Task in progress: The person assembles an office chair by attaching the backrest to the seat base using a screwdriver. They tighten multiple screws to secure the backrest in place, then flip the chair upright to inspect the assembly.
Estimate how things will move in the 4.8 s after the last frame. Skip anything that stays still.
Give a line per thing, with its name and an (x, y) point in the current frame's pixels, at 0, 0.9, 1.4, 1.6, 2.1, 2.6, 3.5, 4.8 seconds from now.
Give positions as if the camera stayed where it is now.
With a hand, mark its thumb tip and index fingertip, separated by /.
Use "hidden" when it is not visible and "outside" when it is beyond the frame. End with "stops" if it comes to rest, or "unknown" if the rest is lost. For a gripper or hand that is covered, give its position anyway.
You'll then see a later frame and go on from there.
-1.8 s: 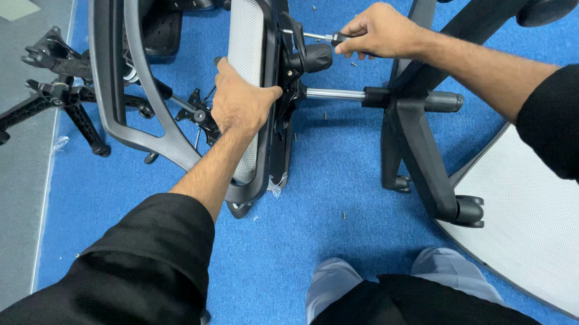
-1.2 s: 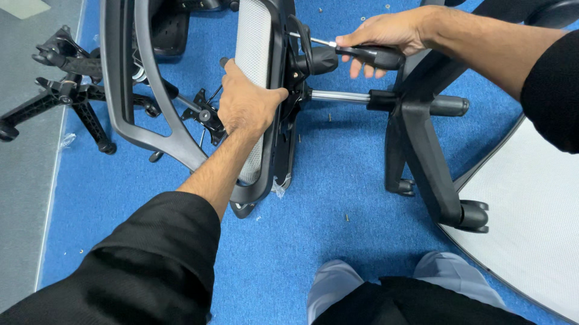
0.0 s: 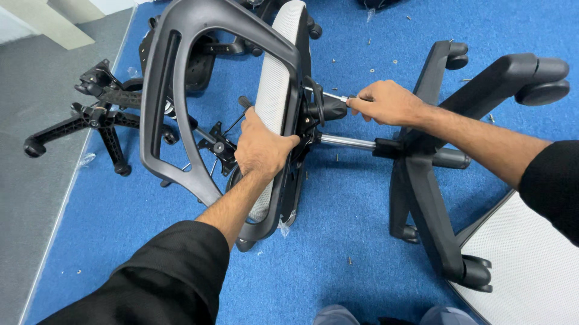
black-handled screwdriver: (349, 100) (349, 95) (354, 95) (353, 94) (352, 93) (355, 86) (362, 106) (310, 188)
dark gray loop armrest: (194, 113) (194, 113) (194, 113) (194, 113) (194, 113) (194, 113) (194, 113) (211, 156)
office chair with white mesh seat and wheeled base: (299, 134) (296, 135) (283, 140) (284, 140) (288, 137) (292, 139) (287, 144) (279, 175)
left hand: (297, 141)/(252, 113) (295, 143)/(255, 116) (296, 143)/(251, 115) (296, 142)/(250, 114) (295, 141)/(251, 114) (296, 141)/(251, 114) (295, 141)/(250, 114) (250, 170)/(254, 174)
right hand: (349, 102)/(360, 117) (348, 97)/(363, 111) (352, 106)/(365, 93) (351, 101)/(364, 105) (353, 105)/(365, 94) (355, 102)/(363, 83) (341, 116)/(349, 123) (278, 198)/(288, 193)

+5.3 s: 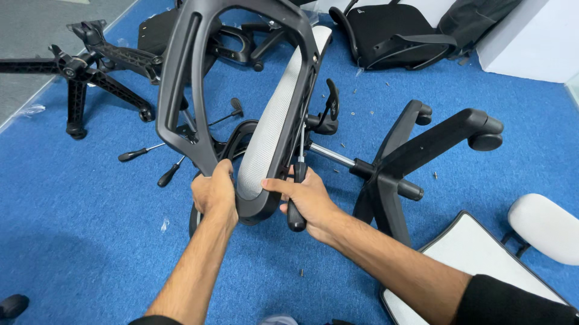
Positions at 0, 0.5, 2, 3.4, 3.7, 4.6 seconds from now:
black-handled screwdriver: (299, 176) (254, 186) (222, 229) (341, 196) (333, 187) (330, 189)
dark gray loop armrest: (217, 95) (152, 124) (152, 228) (245, 187) stops
office chair with white mesh seat and wheeled base: (299, 137) (299, 137) (299, 137) (346, 98) (356, 101) (361, 103)
left hand: (229, 167)/(229, 176) (187, 195)/(190, 206) (183, 251)/(182, 258) (313, 121)/(289, 91) (312, 125)/(290, 92) (316, 123)/(295, 92)
right hand: (262, 182)/(274, 174) (220, 202)/(236, 199) (211, 246)/(213, 234) (340, 200)/(334, 205) (335, 190)/(327, 191) (332, 189)/(331, 201)

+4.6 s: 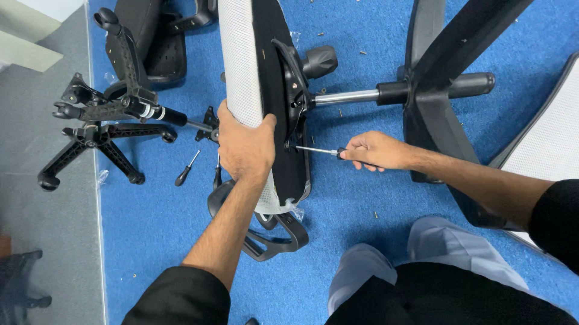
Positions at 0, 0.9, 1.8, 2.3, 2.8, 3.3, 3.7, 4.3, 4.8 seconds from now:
left hand: (272, 120)/(227, 99) (274, 121)/(228, 101) (275, 121)/(228, 100) (276, 121)/(227, 100) (277, 120)/(229, 104) (279, 114)/(239, 105) (278, 118)/(236, 100) stops
right hand: (343, 156)/(351, 164) (345, 148)/(344, 169) (344, 152)/(345, 171) (346, 150)/(346, 170) (344, 152)/(346, 169) (341, 150)/(347, 170) (344, 157)/(352, 161) (349, 158)/(357, 143) (349, 160)/(358, 144)

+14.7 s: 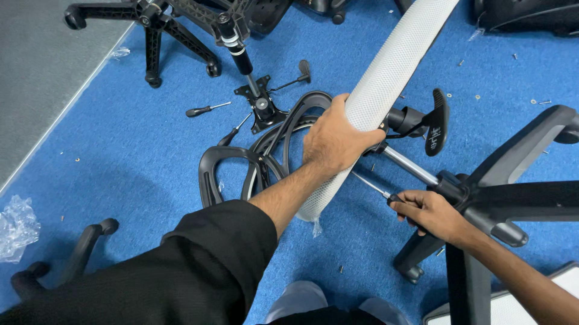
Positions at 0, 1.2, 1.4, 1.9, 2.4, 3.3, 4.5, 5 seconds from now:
right hand: (393, 205)/(401, 219) (394, 205)/(402, 215) (391, 209)/(402, 205) (390, 207)/(400, 203) (392, 205)/(401, 204) (387, 208)/(398, 206) (386, 208)/(398, 202) (375, 194)/(376, 200)

